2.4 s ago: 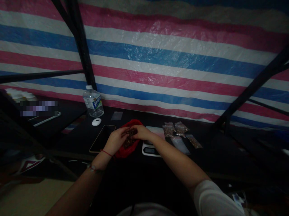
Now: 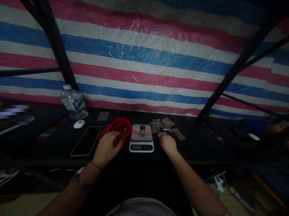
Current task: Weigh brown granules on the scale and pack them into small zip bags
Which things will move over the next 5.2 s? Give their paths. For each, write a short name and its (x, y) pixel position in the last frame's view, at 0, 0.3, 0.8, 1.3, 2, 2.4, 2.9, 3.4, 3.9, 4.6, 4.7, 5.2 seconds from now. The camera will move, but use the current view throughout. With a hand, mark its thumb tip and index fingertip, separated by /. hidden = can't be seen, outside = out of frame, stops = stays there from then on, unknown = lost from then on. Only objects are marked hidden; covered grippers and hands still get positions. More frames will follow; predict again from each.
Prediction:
small clear zip bag: (163, 136) (162, 137) (162, 138) (143, 158) (144, 162) (145, 168) (139, 161) (128, 149) (127, 148) (124, 151) (123, 149) (121, 146)
left hand: (122, 141)/(122, 135) (123, 146)/(123, 137) (120, 145)/(119, 135) (132, 153)/(136, 144) (133, 158)/(134, 161) (136, 163)/(136, 169) (139, 160)/(136, 166) (133, 154)/(133, 161) (135, 157)/(134, 161) (132, 158)/(134, 143) (132, 155)/(131, 142) (132, 152)/(131, 139)
right hand: (163, 139)/(162, 141) (163, 142)/(164, 142) (167, 137)/(167, 140) (142, 147)/(140, 151) (141, 152)/(139, 155) (140, 155)/(140, 160) (140, 147)/(138, 144) (137, 150)/(134, 150) (135, 156)/(132, 158) (137, 144)/(138, 138) (141, 136)/(145, 125) (141, 132)/(142, 127)

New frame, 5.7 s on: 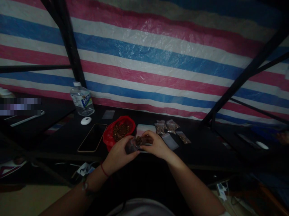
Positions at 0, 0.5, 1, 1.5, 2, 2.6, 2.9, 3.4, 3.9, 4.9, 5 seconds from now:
small clear measuring cup: (145, 140) (137, 140) (133, 128) (126, 128) (123, 134) (121, 132) (122, 129) (123, 134) (124, 133) (128, 133) (126, 135)
small clear zip bag: (132, 146) (131, 145) (112, 131) (109, 138) (113, 138) (109, 134) (105, 131) (112, 142) (112, 136) (112, 141) (115, 142)
left hand: (138, 151)/(136, 139) (137, 151)/(135, 138) (117, 132)/(115, 124) (110, 142)/(112, 136) (117, 141)/(116, 138) (115, 133)/(113, 131) (112, 131)/(109, 129) (113, 148)/(114, 143) (116, 138)/(117, 136) (115, 147)/(114, 143) (117, 148)/(116, 143)
right hand: (141, 148)/(142, 139) (138, 146)/(132, 133) (134, 135)/(131, 124) (129, 130)/(127, 131) (128, 136)/(120, 136) (122, 136)/(117, 134) (122, 134)/(118, 128) (125, 136)/(121, 137) (125, 138)/(119, 134) (130, 136)/(124, 133) (130, 137)/(122, 136)

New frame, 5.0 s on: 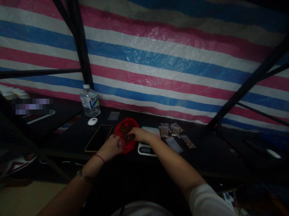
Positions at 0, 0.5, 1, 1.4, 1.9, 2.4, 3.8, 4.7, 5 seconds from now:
small clear measuring cup: (131, 136) (128, 137) (131, 132) (140, 129) (154, 133) (149, 133) stops
small clear zip bag: (120, 143) (119, 138) (116, 136) (116, 139) (114, 139) (122, 140) (125, 142) (125, 145) (125, 145)
left hand: (122, 149)/(121, 144) (122, 140)/(122, 140) (121, 138)/(120, 136) (118, 143)/(119, 140) (117, 140)/(116, 139) (125, 141)/(124, 142) (126, 143)/(126, 143) (127, 146)/(128, 147) (127, 147)/(127, 148)
right hand: (134, 139)/(127, 137) (130, 140)/(125, 140) (131, 138)/(126, 132) (137, 134)/(136, 128) (153, 132)/(154, 122) (128, 133)/(123, 133) (126, 134)/(123, 134) (125, 137)/(122, 137) (124, 136)/(121, 136)

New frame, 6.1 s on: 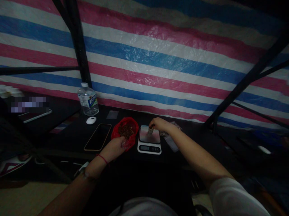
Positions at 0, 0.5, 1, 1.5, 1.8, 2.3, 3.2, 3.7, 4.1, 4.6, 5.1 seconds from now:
small clear measuring cup: (150, 132) (150, 132) (150, 132) (150, 132) hidden hidden (153, 134) (148, 151) (147, 150) (151, 134) (152, 133)
small clear zip bag: (124, 143) (124, 143) (123, 143) (122, 142) (123, 142) (124, 141) (135, 148) (139, 154) (139, 153) (133, 159) (135, 166)
left hand: (127, 145)/(125, 147) (125, 145)/(125, 146) (125, 145)/(125, 146) (125, 144)/(123, 146) (125, 144)/(125, 144) (126, 143)/(126, 142) (143, 149)/(140, 149) (147, 161)/(143, 152) (147, 159)/(144, 150) (133, 145)/(140, 146) (136, 150)/(146, 155)
right hand: (153, 128)/(149, 129) (151, 128)/(145, 124) (151, 128)/(146, 124) (142, 125)/(140, 123) (126, 129)/(124, 127) (127, 124)/(122, 124) (149, 139)/(149, 129) (146, 158)/(143, 151) (147, 156)/(143, 143) (151, 135)/(150, 128) (144, 162)/(143, 162)

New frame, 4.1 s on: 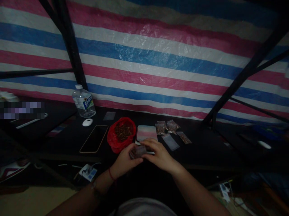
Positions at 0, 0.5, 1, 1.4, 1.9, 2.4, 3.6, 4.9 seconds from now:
small clear measuring cup: (141, 151) (148, 133) stops
small clear zip bag: (135, 154) (127, 160) (130, 167) (144, 160) (142, 156) (143, 152) (141, 156) (171, 129)
left hand: (143, 159)/(140, 150) (127, 145)/(135, 146) (131, 150)/(142, 155) (143, 168)/(146, 155) (139, 150)/(138, 149) (137, 149)/(137, 150) (138, 152)/(140, 154) (118, 137)/(122, 135)
right hand: (142, 156)/(137, 143) (148, 134)/(147, 127) (139, 162)/(137, 162) (147, 156)/(144, 157) (146, 148)/(146, 149) (147, 147)/(147, 148) (143, 152)/(144, 153) (168, 130)/(169, 125)

